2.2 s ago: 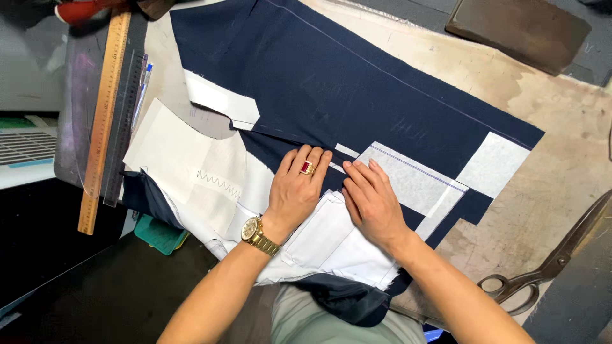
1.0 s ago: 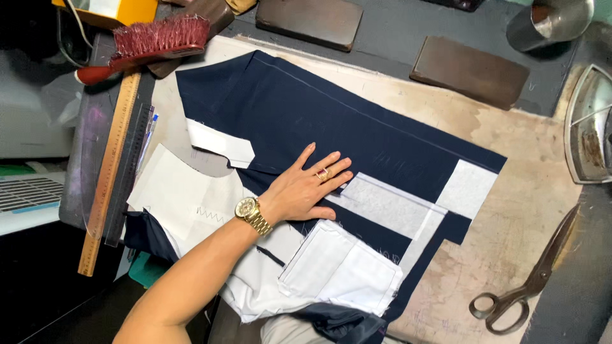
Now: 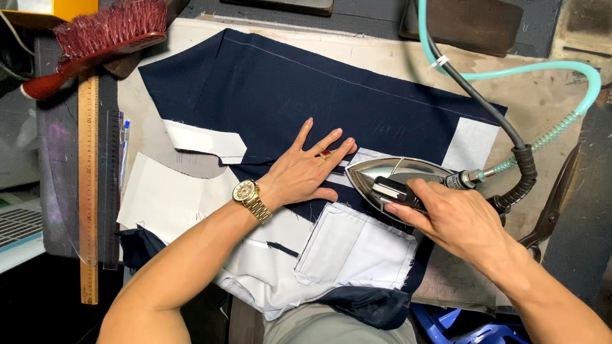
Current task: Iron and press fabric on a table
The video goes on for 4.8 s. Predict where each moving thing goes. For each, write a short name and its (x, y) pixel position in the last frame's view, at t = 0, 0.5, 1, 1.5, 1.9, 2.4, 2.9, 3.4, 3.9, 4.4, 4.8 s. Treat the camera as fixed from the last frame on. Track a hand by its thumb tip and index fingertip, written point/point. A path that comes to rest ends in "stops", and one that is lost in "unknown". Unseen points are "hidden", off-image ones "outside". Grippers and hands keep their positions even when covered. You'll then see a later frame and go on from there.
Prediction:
steam iron with teal hose: (406, 189) (394, 177) (384, 164) (369, 167) (357, 172) (363, 174) (368, 171) (371, 178) (380, 183) (371, 180) (368, 185)
dark brown wooden pressing block: (282, 6) (282, 6) (282, 6) (282, 6) (282, 6) outside (271, 53) (283, 187) (294, 196) (283, 186) (266, 190)
left hand: (338, 201)/(352, 141) (338, 202)/(351, 140) (328, 198)/(342, 134) (312, 176)/(313, 123) (280, 145)/(283, 111) (286, 14)/outside unknown
right hand: (393, 212)/(421, 198) (378, 211)/(399, 195) (367, 207)/(393, 194) (348, 203)/(379, 192) (350, 203)/(382, 191) (351, 204)/(386, 188) (349, 204)/(385, 187) (353, 204)/(383, 192) (353, 202)/(382, 191) (351, 200)/(381, 191) (359, 206)/(390, 193)

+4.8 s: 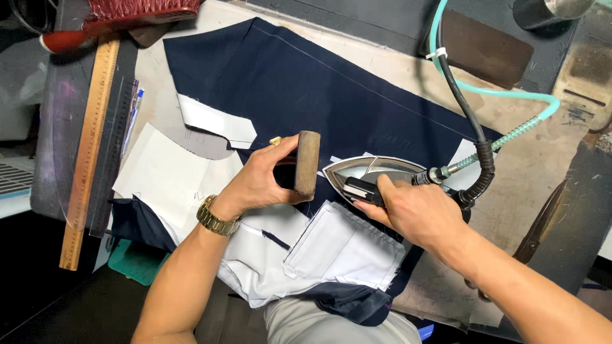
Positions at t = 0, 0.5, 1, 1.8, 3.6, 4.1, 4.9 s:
steam iron with teal hose: (381, 183) (381, 185) (382, 184) (377, 178) hidden (585, 148) (585, 148)
dark brown wooden pressing block: (302, 166) (304, 172) (314, 181) (322, 184) (357, 156) (346, 163) (346, 163)
left hand: (312, 202)/(311, 135) (311, 203)/(313, 142) (320, 206)/(325, 145) (320, 203)/(325, 146) (371, 179)/(351, 152) (450, 163)/(470, 155) (414, 227)/(430, 222)

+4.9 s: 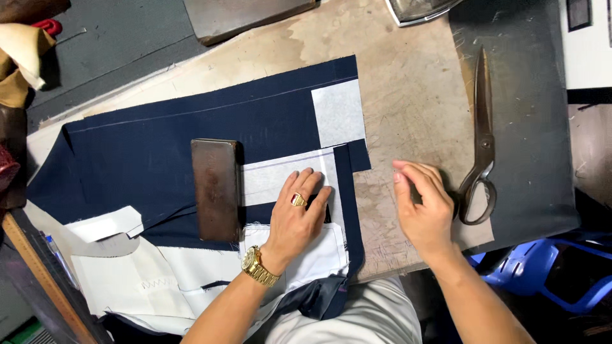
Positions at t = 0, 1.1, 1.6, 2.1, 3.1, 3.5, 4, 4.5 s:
navy jacket panel with white interfacing: (203, 203) (207, 206) (202, 199) (206, 197) (213, 195) (207, 198) (197, 206) (202, 204)
left hand: (324, 200)/(329, 188) (303, 211)/(309, 201) unknown
right hand: (396, 172)/(398, 165) (359, 169)/(352, 169) (351, 166)/(350, 161) (359, 162)/(356, 152) (386, 158)/(392, 148) (376, 160)/(386, 145) (344, 166)/(344, 156) (372, 157)/(390, 132)

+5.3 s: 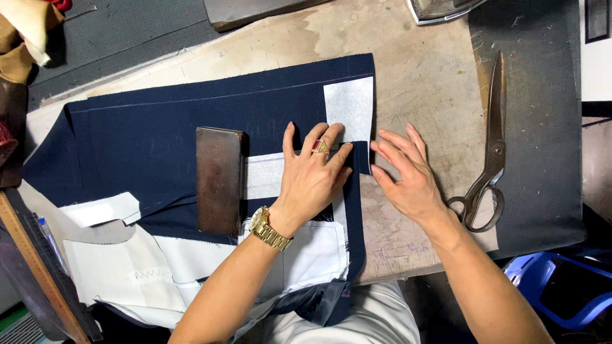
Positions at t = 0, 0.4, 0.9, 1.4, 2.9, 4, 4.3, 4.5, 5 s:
left hand: (346, 169)/(349, 146) (345, 170)/(347, 148) (345, 167)/(343, 144) (341, 166)/(341, 146) (349, 163)/(347, 148) (344, 163)/(342, 143) (344, 161)/(345, 124) (343, 163)/(343, 115) (343, 165)/(347, 84)
right hand: (367, 163)/(375, 144) (356, 164)/(363, 143) (356, 163)/(357, 141) (353, 165)/(353, 150) (356, 162)/(356, 143) (351, 153)/(351, 137) (351, 134)/(349, 117) (351, 116)/(347, 97) (358, 89)/(348, 67)

